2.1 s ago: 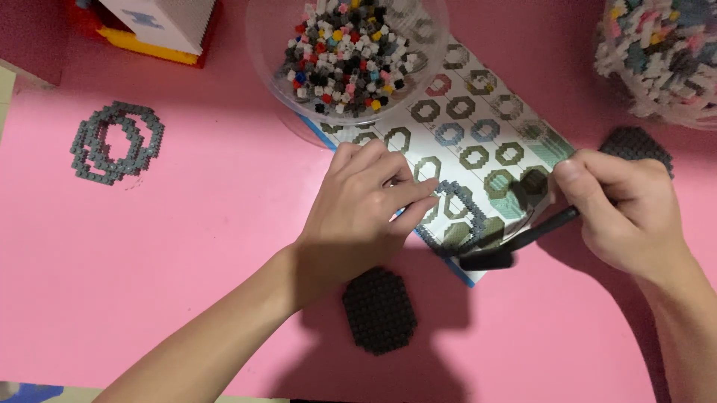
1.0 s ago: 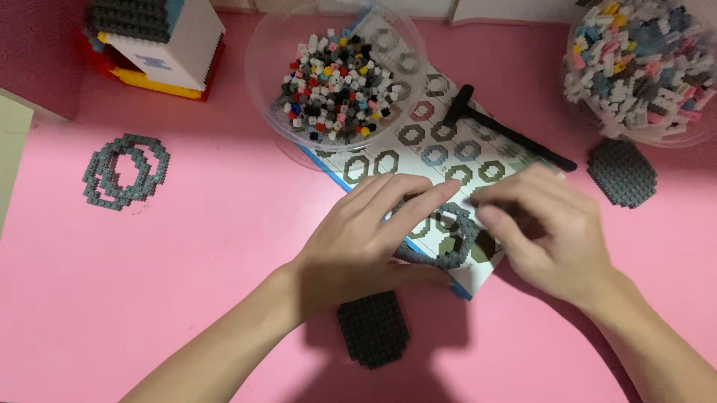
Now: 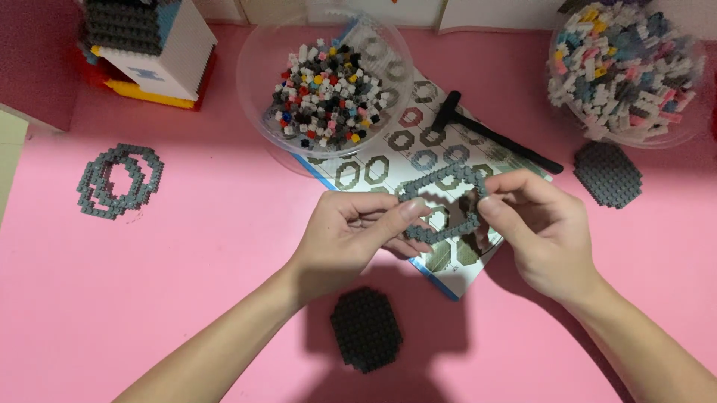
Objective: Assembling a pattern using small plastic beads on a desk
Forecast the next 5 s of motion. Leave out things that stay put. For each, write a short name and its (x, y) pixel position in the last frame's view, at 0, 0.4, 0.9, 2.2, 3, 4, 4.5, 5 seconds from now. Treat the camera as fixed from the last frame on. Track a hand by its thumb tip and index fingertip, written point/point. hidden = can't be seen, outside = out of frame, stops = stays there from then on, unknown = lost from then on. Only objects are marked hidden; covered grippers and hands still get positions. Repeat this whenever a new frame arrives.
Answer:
gray brick ring: (443, 204) (446, 202) (434, 211) (489, 202) (375, 319) (360, 326) (366, 331) (314, 293)
gray oval brick plate: (365, 329) (365, 329) (365, 329) (365, 329) (365, 329) (359, 330) (365, 335) (314, 295)
left hand: (417, 210)/(428, 222) (413, 204)/(418, 196) (414, 209)/(416, 201) (409, 219)/(395, 198) (386, 382)/(307, 275) (371, 382)/(318, 276) (388, 389)/(330, 284) (328, 332)/(287, 246)
right hand: (486, 204)/(482, 197) (488, 204)/(488, 194) (435, 271)/(466, 174) (487, 251)/(500, 157) (386, 376)/(369, 272) (380, 372)/(347, 280) (386, 372)/(357, 285) (415, 343)/(387, 258)

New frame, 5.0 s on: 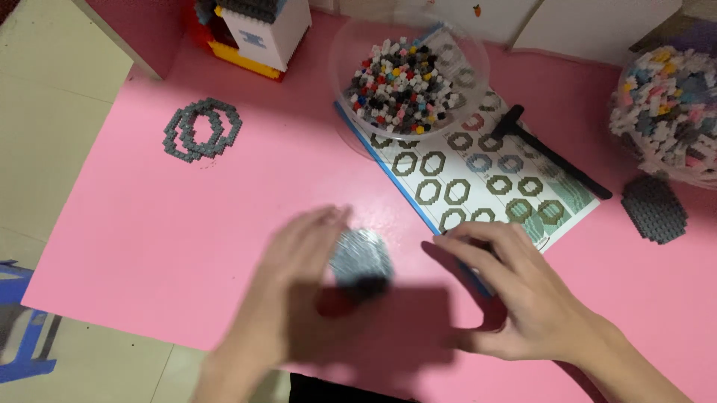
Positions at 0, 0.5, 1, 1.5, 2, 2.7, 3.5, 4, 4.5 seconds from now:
gray brick ring: (361, 264) (290, 183) stops
gray oval brick plate: (361, 265) (290, 183) stops
left hand: (368, 302)/(348, 215) (300, 218)/(268, 136) (309, 228)/(250, 141) (468, 300)/(451, 302) (510, 217)/(490, 212) (471, 233)/(463, 216) (471, 238)/(453, 232) (469, 245)/(469, 225) (471, 212)/(461, 202)
right hand: (446, 331)/(437, 243) (452, 295)/(455, 223) (451, 296)/(454, 225) (460, 277)/(452, 234) (492, 238)/(495, 240) (715, 146)/outside (675, 128)/(673, 111) (654, 129)/(666, 117) (692, 129)/(706, 111)

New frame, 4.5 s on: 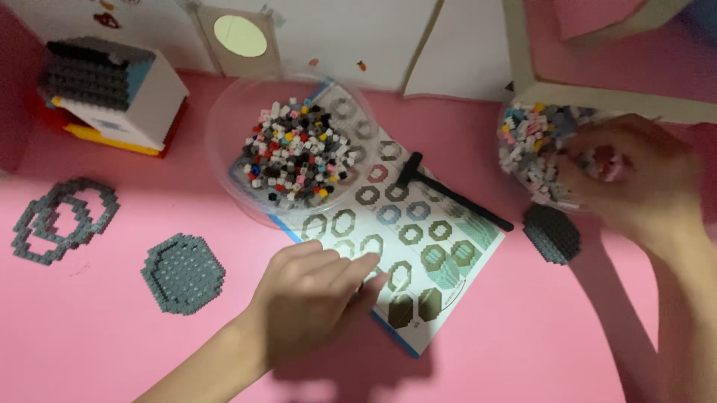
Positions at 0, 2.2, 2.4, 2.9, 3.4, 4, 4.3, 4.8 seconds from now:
tiny gray brick: hidden hidden (410, 268) (412, 269) (415, 272) (418, 272) (418, 271) (411, 244)
left hand: (381, 277)/(372, 266) (357, 248)/(365, 240) (356, 248)/(349, 247) (357, 262)/(340, 254) (361, 288)/(353, 252) (368, 293)/(341, 255) (370, 290)/(355, 240) (368, 281)/(354, 237)
right hand: (566, 158)/(573, 142) (456, 256)/(453, 242) (416, 277)/(418, 260) (415, 271)/(410, 259) (419, 272)/(413, 259) (420, 283)/(416, 258) (419, 279)/(420, 260) (414, 253)/(419, 240)

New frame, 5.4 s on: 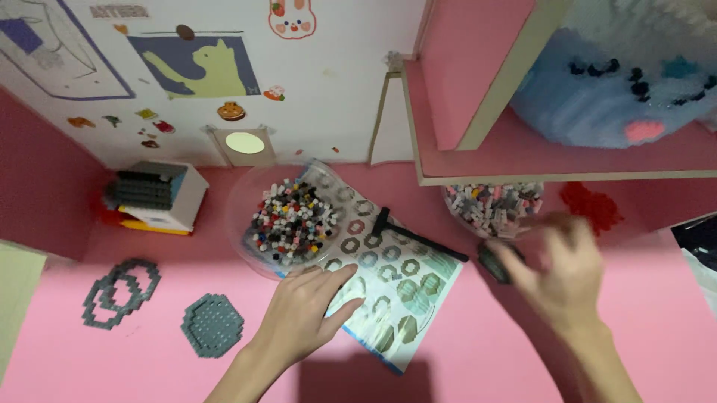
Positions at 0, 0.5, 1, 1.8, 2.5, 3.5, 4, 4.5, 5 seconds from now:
clear bowl of white and pastel bricks: (494, 205) (521, 204) (465, 298) (404, 338) (405, 337) (390, 342) stops
left hand: (361, 299)/(353, 272) (368, 298)/(364, 271) (377, 321)/(370, 273) outside/(322, 328) outside/(324, 333) outside/(324, 321) outside/(327, 328) stops
right hand: (504, 240)/(528, 227) (561, 218)/(549, 213) (532, 296)/(510, 262) (433, 270)/(426, 259) (360, 375)/(357, 350) (445, 329)/(448, 332) (360, 371)/(357, 349) (373, 381)/(366, 360) (363, 384)/(366, 367)

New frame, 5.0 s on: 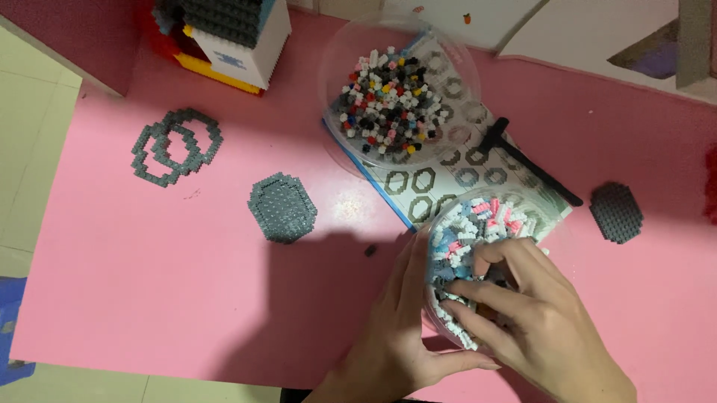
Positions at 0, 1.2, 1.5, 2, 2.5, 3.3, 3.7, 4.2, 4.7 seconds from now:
clear bowl of white and pastel bricks: (495, 269) (499, 267) (499, 267) (499, 267) (524, 258) (508, 265) (523, 233) (520, 229) (514, 228)
tiny gray brick: hidden (505, 355) (449, 361) (391, 242) stops
left hand: (496, 365)/(427, 246) (480, 354)/(470, 327) (458, 355)/(452, 338) (405, 269)/(397, 231) (494, 334)/(444, 233) (552, 300)/(522, 206) (547, 300)/(539, 174) (533, 290)/(541, 165) (540, 284)/(528, 167)
right hand: (454, 309)/(454, 291) (495, 346)/(505, 344) (466, 362)/(496, 347) (495, 305)/(522, 230) (469, 356)/(471, 249) (513, 293)/(507, 209) (502, 257)/(527, 179) (493, 241)/(523, 183) (502, 260)/(517, 192)

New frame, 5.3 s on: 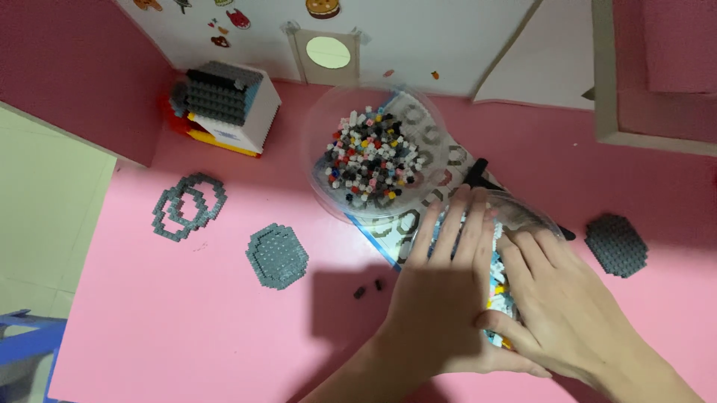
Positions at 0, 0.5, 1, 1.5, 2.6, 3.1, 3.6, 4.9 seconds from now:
left hand: (495, 301)/(491, 208) (486, 265)/(489, 212) (558, 364)/(496, 209) (562, 363)/(491, 204) (565, 365)/(491, 205) (567, 369)/(494, 206) (561, 362)/(492, 207) (562, 382)/(511, 212)
right hand: (470, 314)/(504, 262) (475, 308)/(513, 284) (490, 267)/(515, 273) (552, 196)/(520, 240) (573, 314)/(537, 289) (536, 281)/(514, 262) (532, 257)/(553, 293) (553, 306)/(557, 291)

